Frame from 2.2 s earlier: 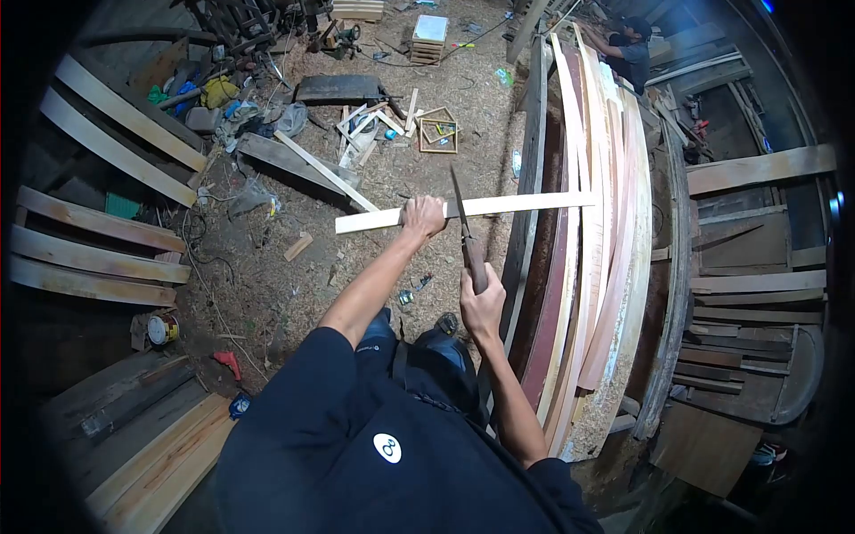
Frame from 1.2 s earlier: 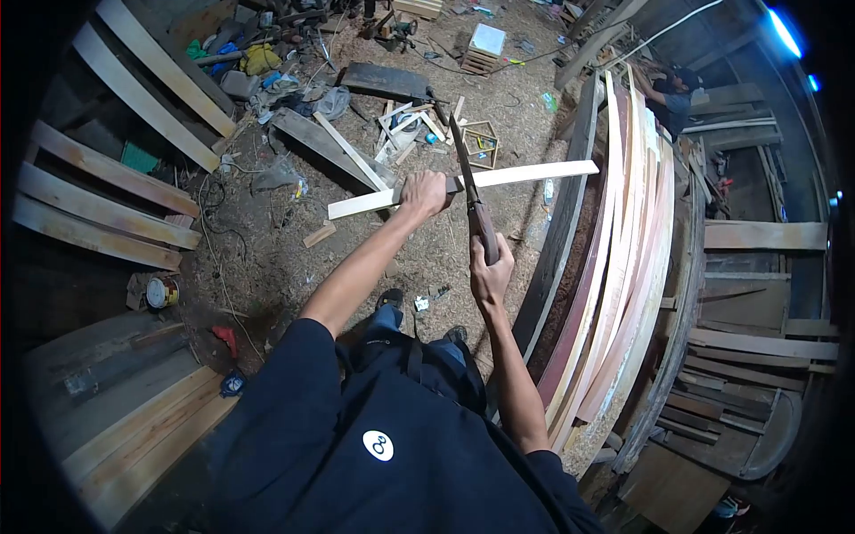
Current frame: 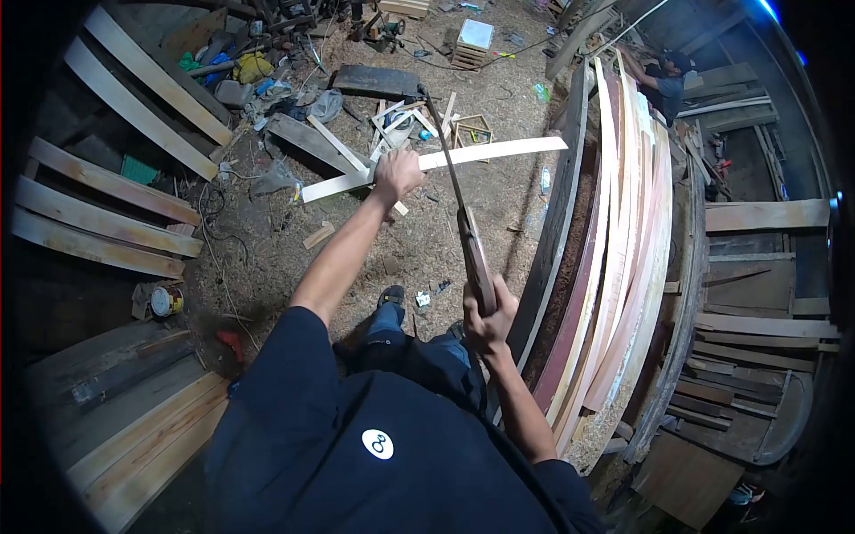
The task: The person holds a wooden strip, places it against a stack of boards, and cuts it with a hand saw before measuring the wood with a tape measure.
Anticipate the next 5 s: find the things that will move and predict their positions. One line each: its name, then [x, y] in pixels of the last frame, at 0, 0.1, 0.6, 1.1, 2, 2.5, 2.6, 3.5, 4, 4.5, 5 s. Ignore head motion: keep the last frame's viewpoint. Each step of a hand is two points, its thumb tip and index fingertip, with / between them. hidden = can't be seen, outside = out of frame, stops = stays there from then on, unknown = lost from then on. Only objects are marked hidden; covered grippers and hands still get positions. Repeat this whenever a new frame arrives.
hand saw with wooden handle: [462, 207] [465, 202] [466, 190] [467, 184] [462, 196] [458, 237] [458, 239] [467, 203] [466, 203] [449, 242] [470, 208]
pale wooden strip: [430, 160] [441, 164] [452, 175] [448, 183] [451, 190] [449, 203] [454, 191] [458, 197] [458, 200] [431, 195] [451, 201]
left hand: [416, 170]/[411, 164] [421, 175]/[415, 166] [429, 167]/[425, 172] [430, 174]/[426, 177] [433, 181]/[430, 185] [423, 199]/[421, 202] [425, 191]/[423, 195] [435, 189]/[432, 193] [437, 191]/[433, 196] [417, 215]/[410, 211] [443, 210]/[425, 193]
right hand: [466, 292]/[473, 287] [470, 268]/[475, 268] [471, 239]/[473, 244] [472, 231]/[472, 238] [465, 241]/[470, 247] [459, 275]/[464, 274] [458, 284]/[464, 285] [469, 248]/[471, 254] [462, 251]/[468, 254] [458, 295]/[464, 295] [469, 260]/[475, 262]

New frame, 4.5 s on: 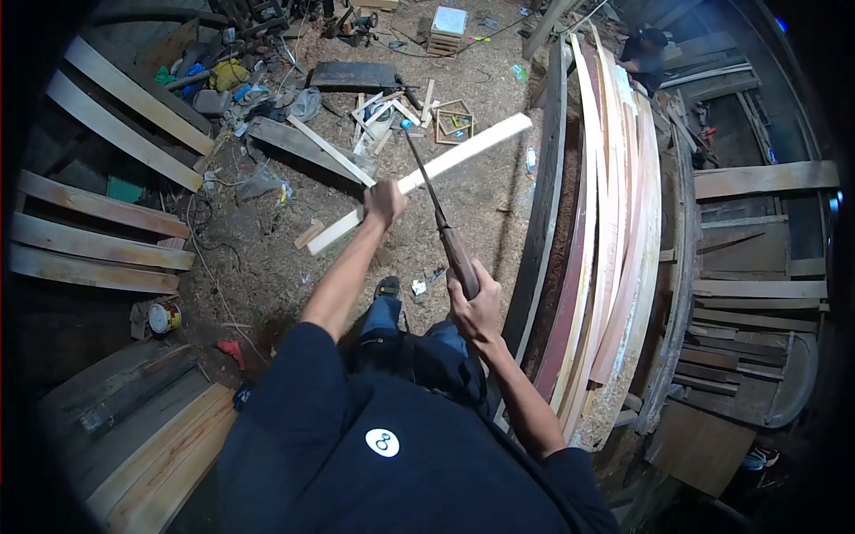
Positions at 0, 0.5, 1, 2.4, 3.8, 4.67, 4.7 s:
hand saw with wooden handle: [440, 218] [458, 183] [458, 186] [447, 175] [444, 162] [444, 179] [442, 178]
pale wooden strip: [417, 178] [438, 180] [448, 168] [441, 161] [435, 155] [433, 174] [435, 172]
left hand: [405, 199]/[397, 196] [430, 191]/[411, 176] [428, 173]/[423, 160] [413, 167]/[409, 171] [411, 158]/[410, 163] [407, 190]/[401, 185] [408, 189]/[403, 185]
right hand: [453, 270]/[459, 270] [462, 235]/[467, 237] [461, 245]/[468, 248] [457, 230]/[463, 225] [455, 214]/[460, 212] [460, 235]/[463, 235] [459, 232]/[462, 232]

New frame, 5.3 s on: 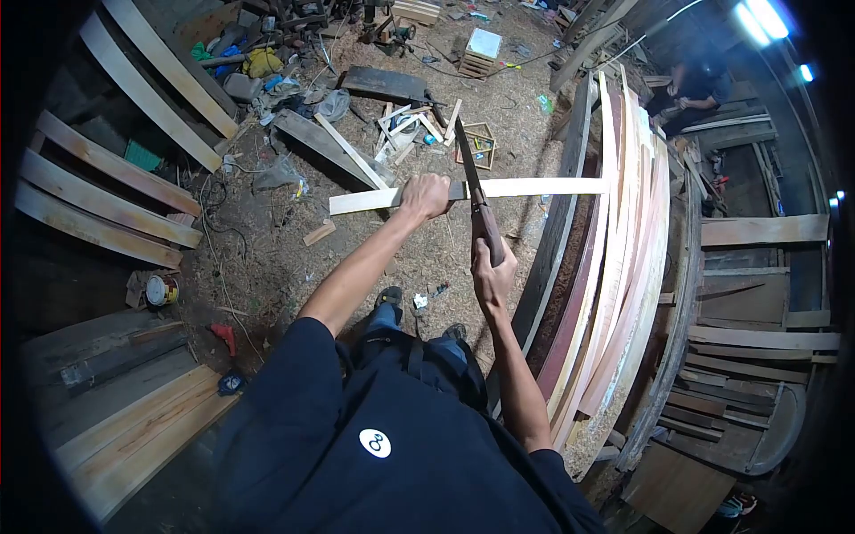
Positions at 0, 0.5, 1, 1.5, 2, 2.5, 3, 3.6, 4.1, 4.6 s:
hand saw with wooden handle: [476, 191] [474, 191] [468, 197] [483, 207] [479, 195] [468, 232] [484, 202] [479, 198] [481, 196] [470, 224]
pale wooden strip: [464, 190] [464, 190] [461, 182] [452, 186] [469, 189] [449, 176] [459, 193] [469, 196] [470, 194] [452, 185]
right hand: [479, 241]/[480, 240] [479, 243]/[480, 245] [473, 253]/[474, 254] [486, 262]/[488, 260] [483, 244]/[483, 248] [474, 286]/[475, 283] [486, 251]/[488, 251] [482, 245]/[480, 249] [481, 248]/[481, 253] [474, 275]/[476, 276]

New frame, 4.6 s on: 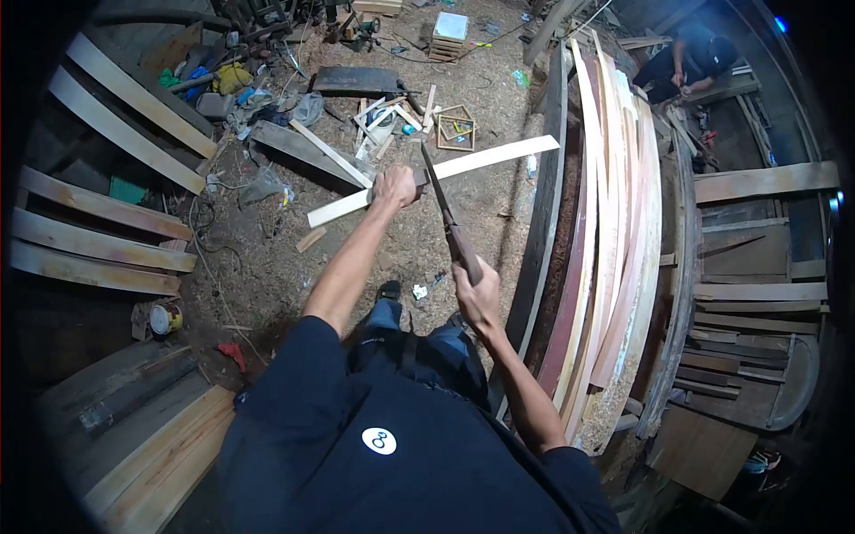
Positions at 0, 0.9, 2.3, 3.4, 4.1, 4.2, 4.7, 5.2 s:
hand saw with wooden handle: [446, 212] [453, 184] [451, 192] [459, 223] [489, 165] [486, 168] [482, 179] [449, 202]
pale wooden strip: [429, 174] [447, 181] [440, 184] [433, 169] [472, 206] [470, 211] [468, 212] [459, 234]
left hand: [406, 186]/[402, 185] [423, 183]/[421, 187] [418, 191]/[416, 192] [413, 181]/[407, 181] [462, 216]/[456, 207] [463, 215]/[456, 203] [461, 218]/[448, 209] [453, 238]/[450, 225]
right hand: [457, 265]/[460, 264] [460, 235]/[463, 233] [459, 239]/[462, 241] [472, 279]/[474, 280] [499, 212]/[504, 209] [499, 215]/[499, 214] [486, 224]/[486, 225] [482, 239]/[479, 231]

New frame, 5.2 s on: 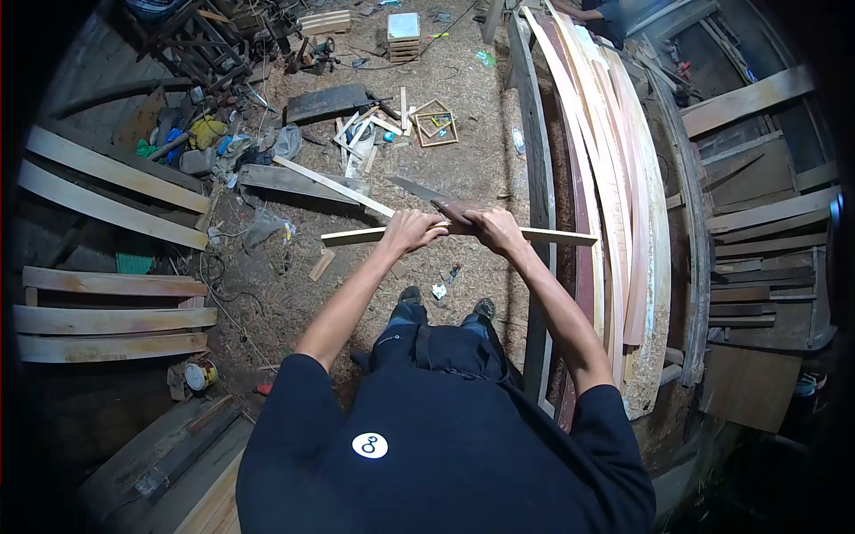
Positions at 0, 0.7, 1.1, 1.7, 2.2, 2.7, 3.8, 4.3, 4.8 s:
hand saw with wooden handle: [436, 200] [412, 182] [422, 192] [442, 182] [417, 170] [407, 125] [387, 40] [363, 31] [354, 21]
pale wooden strip: [453, 228] [407, 213] [408, 209] [363, 204] [386, 181] [391, 130] [348, 51] [338, 45] [321, 35]
longer sawn piece of pale wood: hidden hidden hidden [483, 224] [436, 190] [432, 160] [388, 56] [364, 41] [355, 29]
left hand: [447, 234]/[443, 222] [394, 207]/[380, 211] [395, 210]/[384, 201] [404, 193]/[394, 191] [401, 176]/[403, 165] [408, 107]/[406, 106] [363, 27]/[353, 26] [337, 26]/[337, 29] [320, 11]/[316, 13]
right hand: [477, 228]/[473, 221] [417, 225]/[430, 199] [418, 223]/[435, 201] [435, 203]/[452, 187] [419, 191]/[431, 174] [416, 131]/[424, 128] [365, 35]/[385, 28] [346, 22]/[362, 23] [338, 11]/[353, 13]

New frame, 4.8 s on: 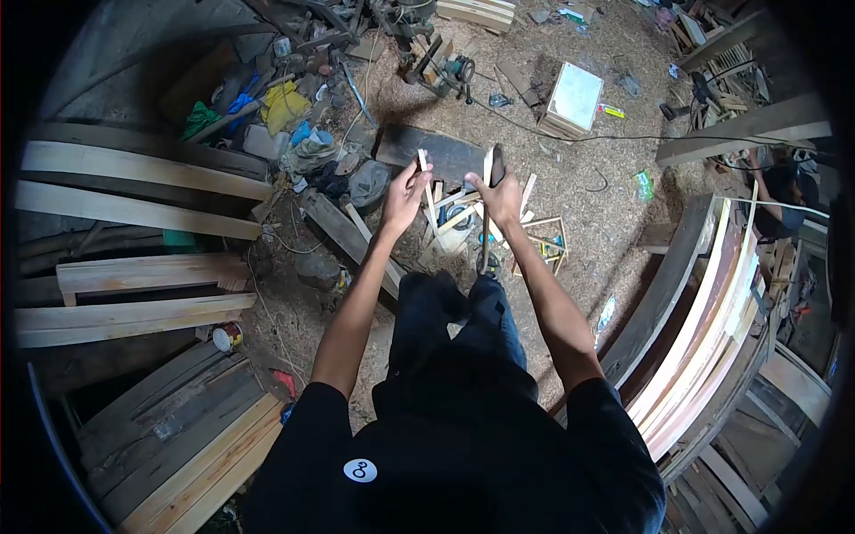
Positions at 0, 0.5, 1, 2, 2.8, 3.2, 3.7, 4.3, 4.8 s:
hand saw with wooden handle: [497, 163] [494, 139] [486, 166] [469, 152] stops
pale wooden strip: [426, 187] [432, 163] [424, 165] [416, 164] stops
longer sawn piece of pale wood: [486, 211] [475, 185] [463, 197] [455, 189] [454, 188] [454, 188] [454, 188] [454, 188] [457, 196]
larger square wooden frame: [538, 256] [538, 256] [538, 256] [538, 256] [536, 259] [533, 253] [500, 190] [425, 140] [416, 142]
left hand: [429, 175]/[424, 157] [435, 140]/[433, 131] [437, 156]/[436, 145] [436, 161]/[436, 151] [502, 229]/[506, 226] [495, 220]/[498, 216] [458, 183]/[458, 177] [405, 155]/[403, 149] [408, 165]/[390, 158]
right hand: [467, 177]/[497, 172] [462, 156]/[482, 151] [451, 166]/[467, 165] [440, 170]/[449, 164] [514, 241]/[523, 244] [518, 243]/[521, 242] [474, 200]/[476, 195] [414, 163]/[414, 159] [437, 180]/[452, 171]

